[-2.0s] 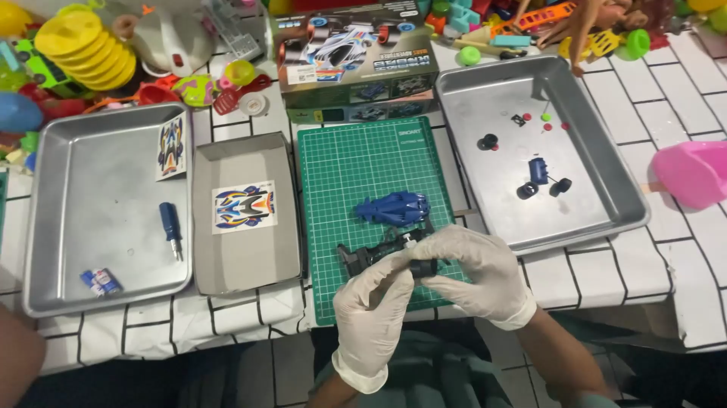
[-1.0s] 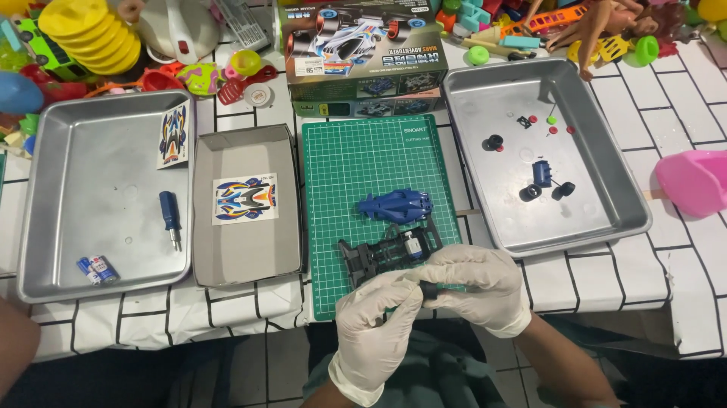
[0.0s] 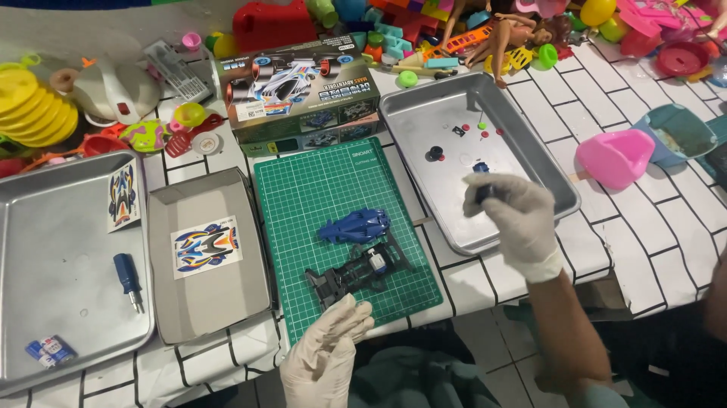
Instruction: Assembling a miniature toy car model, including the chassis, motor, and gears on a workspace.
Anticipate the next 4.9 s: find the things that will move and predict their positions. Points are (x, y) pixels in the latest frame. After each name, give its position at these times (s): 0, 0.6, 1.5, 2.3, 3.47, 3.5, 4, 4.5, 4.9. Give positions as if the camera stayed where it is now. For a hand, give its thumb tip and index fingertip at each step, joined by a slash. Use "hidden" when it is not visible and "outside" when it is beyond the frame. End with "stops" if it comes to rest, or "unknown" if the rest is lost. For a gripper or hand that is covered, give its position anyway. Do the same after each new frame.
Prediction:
black toy wheel: (484, 194) (514, 123) hidden hidden (374, 277) (373, 278) (370, 275) (364, 273) (363, 277)
thin metal axle: (482, 117) (482, 117) hidden hidden hidden hidden (361, 284) stops
left hand: (348, 336)/(346, 300) (341, 339)/(344, 304) (341, 332)/(336, 299) (356, 278)/(345, 250) (360, 297)/(355, 284) (360, 298)/(355, 285) (357, 290)/(358, 281) (351, 289)/(352, 287) (350, 291)/(354, 299)
right hand: (480, 202)/(473, 183) (502, 125)/(500, 115) (489, 107)/(493, 92) (411, 208)/(408, 206) (378, 283)/(372, 264) (379, 283)/(372, 268) (380, 280)/(375, 270) (374, 279)/(371, 269) (374, 284)/(373, 276)

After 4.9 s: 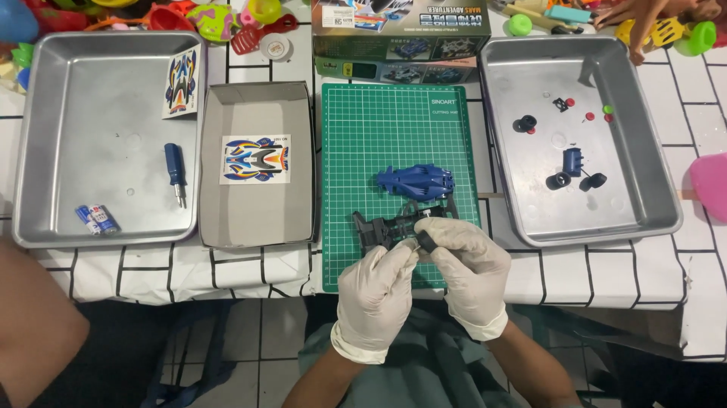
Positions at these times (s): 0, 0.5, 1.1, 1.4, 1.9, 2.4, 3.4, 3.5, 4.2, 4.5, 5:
black toy car chassis: (401, 228) (401, 228) (401, 228) (401, 228) (415, 227) (413, 226) (418, 226) (423, 226) (422, 227) (417, 228) (414, 231)
black toy wheel: (426, 241) (428, 266) (451, 276) (446, 284) (481, 283) (464, 277) (448, 256) stops
thin metal axle: (417, 249) (425, 265) (434, 283) (434, 289) (466, 259) (450, 253) (441, 237) stops
small green gear: (608, 110) (608, 110) (608, 110) (608, 110) (608, 110) (608, 110) (608, 110) (608, 110) (496, 168) (442, 196) hidden
left hand: (405, 252)/(408, 261) (397, 279)/(407, 296) (408, 282)/(405, 304) (423, 289)/(401, 312) (426, 262)/(404, 210) (414, 246)/(403, 214) (424, 255)/(408, 217) (426, 255)/(411, 216) (424, 254)/(409, 217) (416, 252)/(406, 215) (413, 253)/(406, 217)
right hand: (436, 253)/(437, 243) (437, 276)/(436, 267) (452, 287)/(447, 259) (451, 296)/(452, 272) (473, 290)/(485, 273) (454, 283)/(469, 274) (563, 226)/(568, 214) (615, 194)/(608, 188) (632, 101)/(617, 114) (460, 187)/(449, 177) (436, 212)/(427, 211)

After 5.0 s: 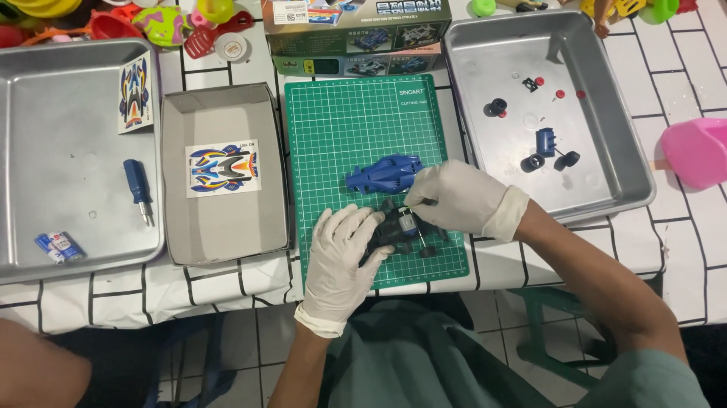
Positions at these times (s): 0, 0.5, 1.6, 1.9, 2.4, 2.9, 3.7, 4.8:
black toy car chassis: (392, 229) (391, 229) (409, 226) (409, 226) (410, 226) (406, 226) (402, 227) (398, 227)
left hand: (394, 251)/(383, 215) (394, 251)/(382, 218) (431, 261)/(410, 202) (425, 264)/(413, 198) (428, 257)/(414, 197) (424, 257)/(414, 201) (425, 254)/(410, 203) (424, 253)/(400, 205)
right hand: (413, 207)/(404, 207) (414, 207)/(408, 210) (439, 271)/(438, 238) (431, 261)/(433, 242) (434, 254)/(434, 239) (436, 253)/(440, 243) (426, 252)/(442, 239) (424, 248)/(442, 238)

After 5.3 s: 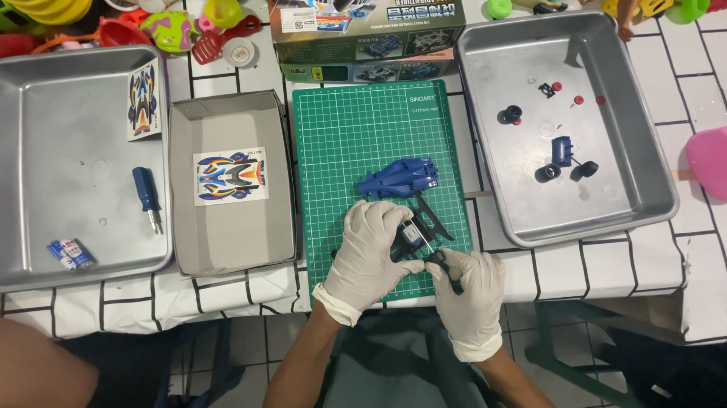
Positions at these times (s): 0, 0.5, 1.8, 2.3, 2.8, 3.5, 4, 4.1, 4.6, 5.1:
black toy car chassis: (404, 241) (408, 245) (404, 245) (410, 245) (416, 256) (411, 255) stops
black toy wheel: (436, 258) (424, 271) (417, 265) (426, 266) stops
black toy wheel: (548, 173) (548, 173) (548, 173) (554, 171) (462, 205) (429, 221) (425, 219) (425, 219) (424, 222) (423, 225)
left hand: (430, 268)/(407, 217) (411, 272)/(416, 214) (421, 278)/(418, 214) (422, 276)/(404, 214) (410, 279)/(420, 228) (406, 272)/(420, 225) (408, 272)/(418, 225) (408, 272)/(418, 225) (407, 273)/(418, 222) (404, 279)/(414, 222)
right hand: (431, 261)/(446, 255) (423, 289)/(449, 275) (414, 271)/(420, 203) (551, 173)/(555, 156) (464, 215)/(463, 199) (435, 225)/(430, 212) (431, 224)/(422, 213) (433, 223)/(423, 212) (430, 227)/(419, 212) (416, 284)/(410, 201)

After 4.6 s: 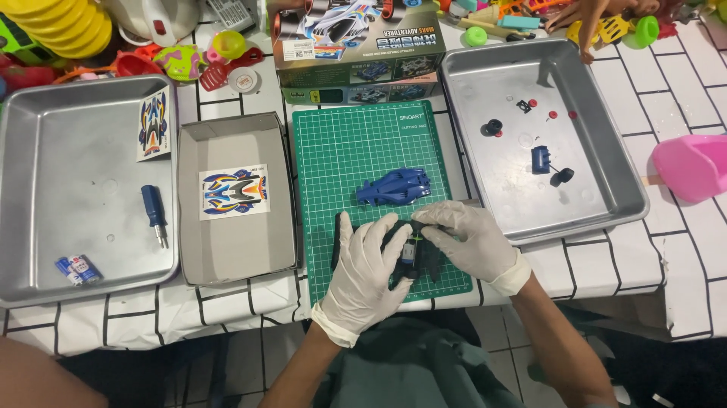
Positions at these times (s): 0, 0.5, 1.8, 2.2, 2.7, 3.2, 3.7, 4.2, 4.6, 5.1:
black toy car chassis: (403, 255) (404, 259) (402, 262) (403, 261) (414, 244) (424, 246) (414, 253) stops
black toy wheel: (561, 177) (561, 177) (561, 177) (561, 177) (561, 177) (583, 174) (575, 172) (550, 208) (445, 249) (450, 250)
thin metal axle: (554, 169) (554, 169) (554, 169) (554, 169) (554, 169) hidden hidden hidden hidden (438, 259)
left hand: (403, 277)/(411, 225) (401, 283)/(407, 226) (401, 275)/(404, 234) (404, 270)/(399, 232) (400, 266)/(388, 222) (411, 275)/(386, 230) (402, 273)/(385, 231) (428, 263)/(414, 234) (409, 254)/(414, 249) (429, 273)/(431, 264)
right hand: (423, 231)/(412, 217) (412, 286)/(403, 207) (414, 282)/(400, 217) (410, 275)/(404, 216) (435, 264)/(452, 182) (591, 175)/(568, 162) (579, 172)/(573, 188) (531, 207)/(525, 201) (436, 257)/(440, 229) (438, 262)/(450, 241)

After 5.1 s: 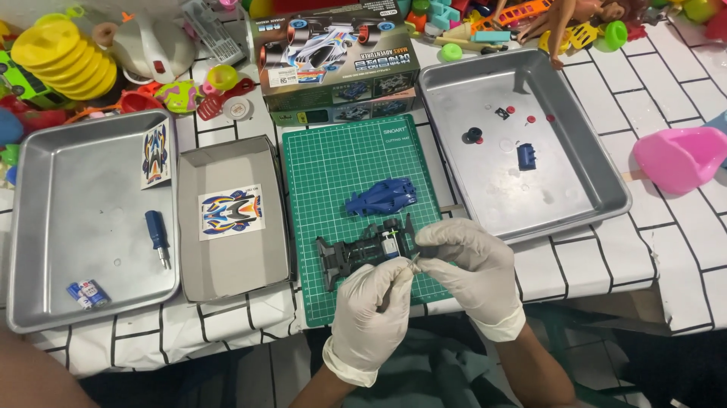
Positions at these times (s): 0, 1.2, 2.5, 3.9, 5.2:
black toy car chassis: (366, 252) (366, 252) (350, 263) (368, 269) (352, 256)
small green gear: (393, 232) (393, 232) (378, 291) (385, 305) (381, 285)
black toy wheel: (427, 250) (415, 250) (457, 224) (408, 253) (381, 227)
thin metal axle: (415, 260) (406, 260) (433, 234) hidden hidden
left hand: (408, 274)/(409, 264) (400, 273)/(402, 256) (357, 257)/(342, 237) (379, 263)/(368, 252) (364, 237)/(356, 216)
right hand: (417, 263)/(425, 242) (419, 264)/(423, 251) (453, 227)/(459, 221) (409, 263)/(417, 256) (468, 144)/(460, 126)

